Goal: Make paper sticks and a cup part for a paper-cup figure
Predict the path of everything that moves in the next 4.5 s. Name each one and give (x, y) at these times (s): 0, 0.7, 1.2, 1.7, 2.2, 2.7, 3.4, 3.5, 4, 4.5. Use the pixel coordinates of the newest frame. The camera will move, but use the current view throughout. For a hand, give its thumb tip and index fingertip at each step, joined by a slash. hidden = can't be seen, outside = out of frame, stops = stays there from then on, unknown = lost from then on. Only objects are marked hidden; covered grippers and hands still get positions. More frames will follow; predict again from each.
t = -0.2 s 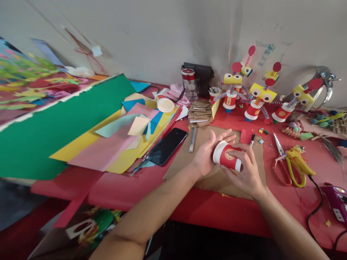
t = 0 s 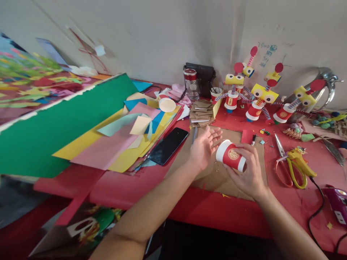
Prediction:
red and white paper cup: (231, 155) (223, 162) (232, 154) (234, 152) (228, 144) (226, 143) (223, 139) (223, 139) (227, 146) (233, 148)
left hand: (210, 124)/(222, 130) (215, 127)/(235, 133) (226, 136)/(236, 136) (244, 165)/(240, 143) (229, 140)/(233, 144) (226, 141)/(231, 146) (228, 146)/(226, 138) (231, 149)/(229, 139) (238, 157)/(234, 139) (234, 156)/(230, 140)
right hand: (228, 163)/(233, 151) (222, 171)/(221, 162) (231, 160)/(232, 150) (234, 158)/(240, 142) (233, 154)/(234, 145) (240, 153)/(233, 145) (242, 149)/(240, 144) (236, 150)/(237, 141) (238, 147)/(234, 143) (228, 156)/(237, 138)

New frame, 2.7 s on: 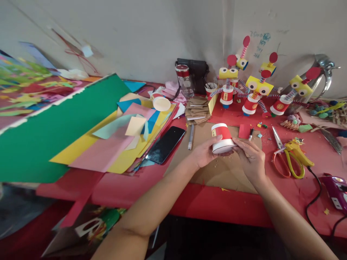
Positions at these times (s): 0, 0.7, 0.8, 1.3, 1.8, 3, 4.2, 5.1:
red and white paper cup: (222, 139) (218, 135) (219, 135) (223, 141) (229, 142) (221, 135) (223, 138) (221, 138)
left hand: (222, 136)/(228, 141) (223, 141)/(222, 134) (227, 144)/(225, 134) (234, 152)/(230, 134) (231, 151)/(227, 135) (226, 144)/(220, 129) (230, 145)/(224, 132) (213, 92)/(212, 90)
right hand: (237, 147)/(229, 139) (238, 144)/(236, 138) (232, 145)/(233, 136) (234, 142)/(231, 138) (224, 151)/(233, 133) (234, 146)/(240, 131) (227, 150)/(224, 134) (228, 153)/(221, 136)

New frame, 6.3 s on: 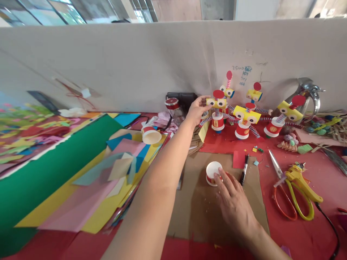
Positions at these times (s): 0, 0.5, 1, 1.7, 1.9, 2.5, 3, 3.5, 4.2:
left hand: (212, 107)/(210, 98) (213, 108)/(209, 98) (213, 113)/(209, 97) (213, 115)/(210, 99) (213, 115)/(208, 98) (217, 118)/(209, 105) (218, 117)/(210, 107) (219, 120)/(214, 108) (220, 122)/(213, 108)

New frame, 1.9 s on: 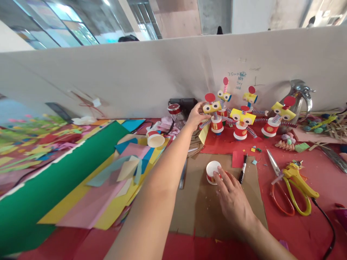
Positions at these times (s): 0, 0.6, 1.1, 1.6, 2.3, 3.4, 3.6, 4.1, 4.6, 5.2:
left hand: (211, 118)/(206, 102) (215, 120)/(208, 108) (217, 119)/(209, 111) (217, 122)/(213, 111) (218, 124)/(212, 111) (218, 123)/(213, 108) (218, 122)/(212, 107) (216, 121)/(211, 102) (215, 121)/(208, 101) (197, 132)/(191, 120)

